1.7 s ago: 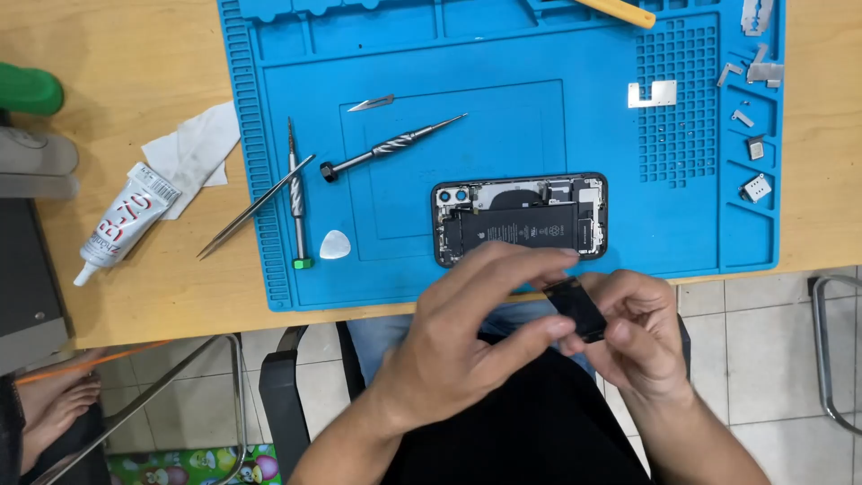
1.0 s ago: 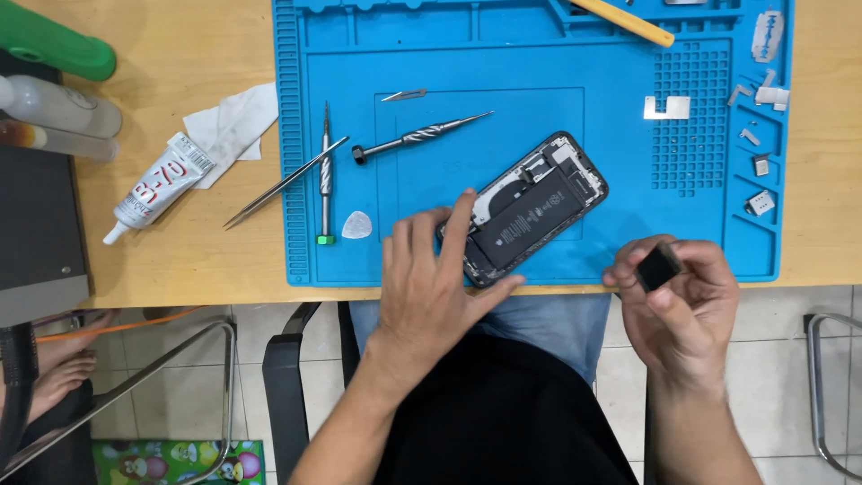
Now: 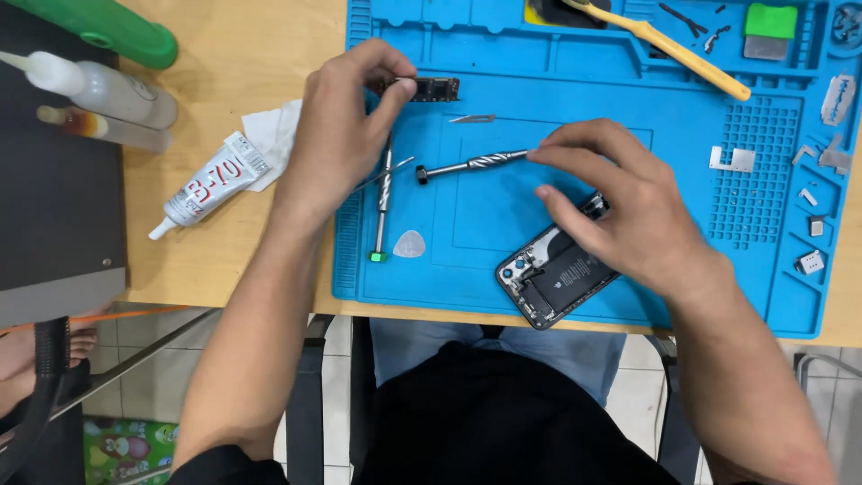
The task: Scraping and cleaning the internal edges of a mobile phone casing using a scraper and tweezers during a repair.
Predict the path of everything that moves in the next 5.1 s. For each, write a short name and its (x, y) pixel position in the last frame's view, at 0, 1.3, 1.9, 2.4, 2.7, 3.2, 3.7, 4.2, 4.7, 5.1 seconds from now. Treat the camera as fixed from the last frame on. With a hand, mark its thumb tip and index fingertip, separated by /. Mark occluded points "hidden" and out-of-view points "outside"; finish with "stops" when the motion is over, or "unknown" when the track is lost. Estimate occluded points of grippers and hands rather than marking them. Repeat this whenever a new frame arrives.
opened black smartphone: (566, 263) (566, 263) (557, 199) (562, 199) (551, 201) (545, 209) (542, 210) (551, 215) (556, 218) (560, 218)
metal tweezers: (370, 179) (640, 370) (630, 283) (641, 259) (632, 246) (621, 273) (577, 301) (634, 268) (637, 254) (625, 292)
left hand: (410, 78)/(413, 79) (549, 363)/(556, 330) (494, 256)/(499, 257) (497, 252)/(502, 254) (480, 239)/(489, 247) stops
right hand: (542, 187)/(534, 155) (565, 341)/(548, 325) (562, 277)/(569, 268) (569, 251)/(582, 248) (570, 246)/(580, 242) (561, 263)/(571, 261) (544, 279)/(551, 272) (588, 269)/(599, 258) (579, 266)/(586, 253) (559, 276)/(569, 275)

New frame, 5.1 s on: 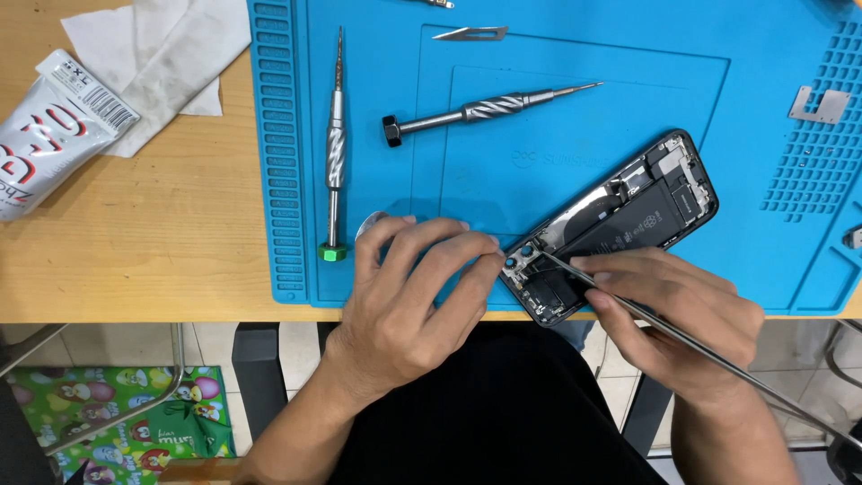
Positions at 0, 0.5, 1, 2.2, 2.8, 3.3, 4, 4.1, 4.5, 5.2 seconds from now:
phone logic board: outside outside outside outside outside (460, 103) (611, 218) (601, 220) (583, 226) (574, 227)
metal tweezers: (700, 348) (770, 315) (777, 332) (575, 6) (559, 17) (581, 15) stops
left hand: (492, 247)/(496, 258) (589, 251)/(592, 229) (605, 253)/(621, 226) (308, 206)/(275, 165) (362, 12)/outside (435, 131)/(417, 104) (488, 288)/(464, 253) (477, 281)/(457, 249) (464, 265)/(454, 237) (461, 260)/(456, 242)
right hand: (586, 287)/(599, 285) (720, 290)/(721, 281) (721, 304)/(721, 289) (626, 20)/outside (619, 53)/(618, 8) (636, 173)/(651, 129) (629, 250)/(622, 222) (625, 247)/(607, 224) (605, 250)/(586, 225) (597, 258)/(573, 229)

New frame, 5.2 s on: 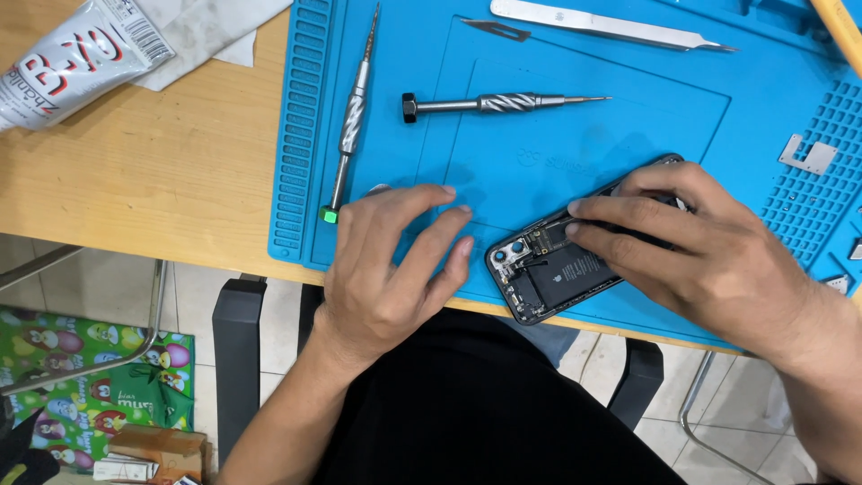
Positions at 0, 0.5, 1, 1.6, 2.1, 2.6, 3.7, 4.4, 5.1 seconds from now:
opened black smartphone: (593, 241) (600, 241) (590, 244) (577, 250) (581, 243) (567, 237) (549, 270) stops
phone logic board: (575, 226) (578, 227) (580, 225) (614, 220) (646, 216) (616, 222) (632, 276) (629, 273) (619, 264)
metal tweezers: (610, 27) (610, 27) (610, 27) (610, 27) (610, 27) (610, 27) outside (620, 359) (614, 349)
left hand: (467, 232)/(464, 215) (501, 248)/(503, 247) (526, 252)/(531, 241) (601, 226)/(647, 179) (622, 254)/(654, 198) (585, 311)/(648, 220) (582, 284)/(619, 236) (588, 275)/(608, 246) (582, 271)/(606, 242)
right hand: (594, 254)/(575, 223) (601, 258)/(577, 224) (602, 251)/(578, 222) (661, 220)/(688, 172) (739, 170)/(745, 108) (710, 245)/(751, 153) outside (620, 329)/(618, 319) (610, 315)/(615, 310)

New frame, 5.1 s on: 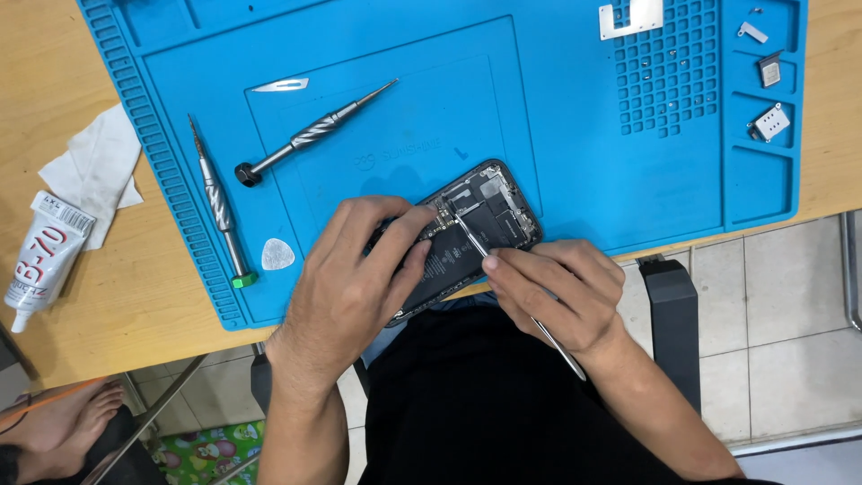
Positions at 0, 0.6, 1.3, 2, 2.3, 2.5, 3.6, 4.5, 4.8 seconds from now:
opened black smartphone: (451, 244) (447, 240) (427, 240) (417, 245) (412, 244) stops
phone logic board: (424, 228) (421, 223) (410, 224) (401, 231) stops
metal tweezers: (521, 298) (525, 288) (560, 278) (634, 191) (562, 192) (563, 193) (550, 177) (518, 214) (518, 215)
left hand: (428, 244)/(429, 210) (424, 238)/(428, 208) (419, 230)/(421, 204) (419, 231)/(410, 211) (408, 226)/(408, 210) (413, 227)/(408, 208) stops
right hand: (491, 269)/(487, 263) (501, 266)/(491, 254) (516, 260)/(511, 244) (663, 241)/(628, 202) (573, 209)/(547, 181) (587, 214)/(548, 181) (543, 197)/(516, 186) (496, 227)/(454, 190) (494, 230)/(450, 194)

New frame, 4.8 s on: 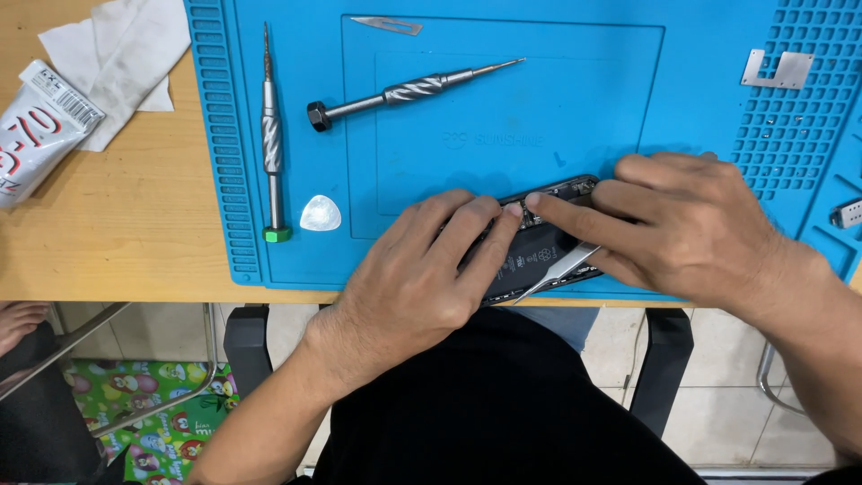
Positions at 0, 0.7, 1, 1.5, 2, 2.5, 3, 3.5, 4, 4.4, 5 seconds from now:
opened black smartphone: (513, 245) (511, 246) (513, 245) (511, 245) (491, 252) (486, 251) (496, 246) (501, 245) (507, 240) stops
phone logic board: (494, 224) (492, 223) (494, 222) (492, 223) (470, 227) (456, 227) (466, 219) (479, 216) (488, 205) stops
metal tweezers: (610, 240) (670, 210) (653, 209) (645, 209) (695, 248) (547, 273) (640, 289) (682, 278) (739, 264) (716, 239) (744, 236)
left hand: (502, 231)/(512, 208) (496, 224)/(503, 209) (498, 225)/(507, 208) (504, 236)/(507, 217) (416, 235)/(417, 196) (441, 325)/(414, 251) (452, 301)/(438, 233) (485, 304)/(491, 219) (501, 287)/(523, 215) stops
right hand: (576, 248)/(539, 197) (650, 229)/(651, 195) (631, 211)/(640, 196) (626, 208)/(623, 205) (690, 253)/(696, 211) (499, 264)/(470, 231) (604, 255)/(606, 222) (855, 382)/(852, 335) (712, 243)/(698, 159) (686, 223)/(677, 161) (731, 220)/(729, 158)

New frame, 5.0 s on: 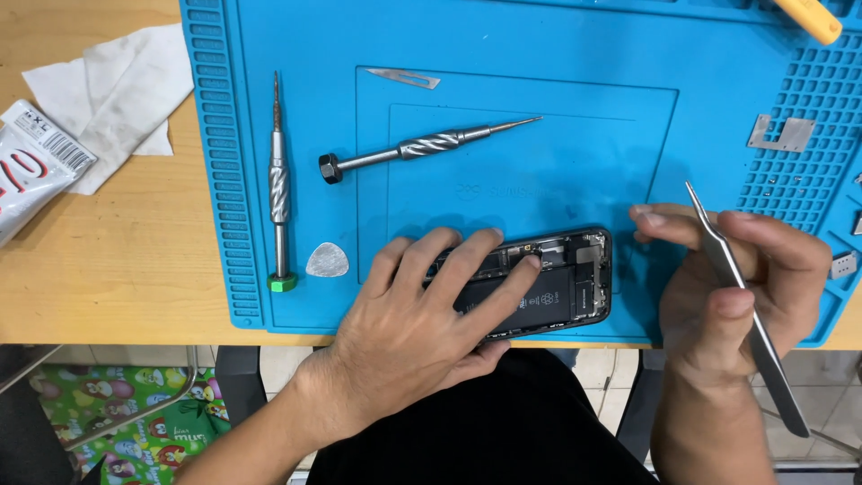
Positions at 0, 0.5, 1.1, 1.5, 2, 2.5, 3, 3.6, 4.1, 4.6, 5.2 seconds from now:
metal tweezers: (746, 310) (736, 324) (682, 353) (680, 356) (678, 358) (678, 361) (689, 353) (689, 357) (693, 359) (693, 361) (697, 369)
left hand: (505, 336)/(528, 264) (517, 337)/(548, 274) (520, 335)/(546, 271) (521, 332)/(546, 272) (525, 331)/(546, 271) (522, 332)/(546, 272) (544, 316)/(562, 282) stops
right hand: (735, 297)/(732, 227) (664, 275)/(668, 240) (575, 283)/(566, 277) (566, 283)/(561, 273) (563, 288)/(558, 278) (559, 288)/(557, 273) (582, 298)/(571, 292) (571, 298)/(562, 293) stops

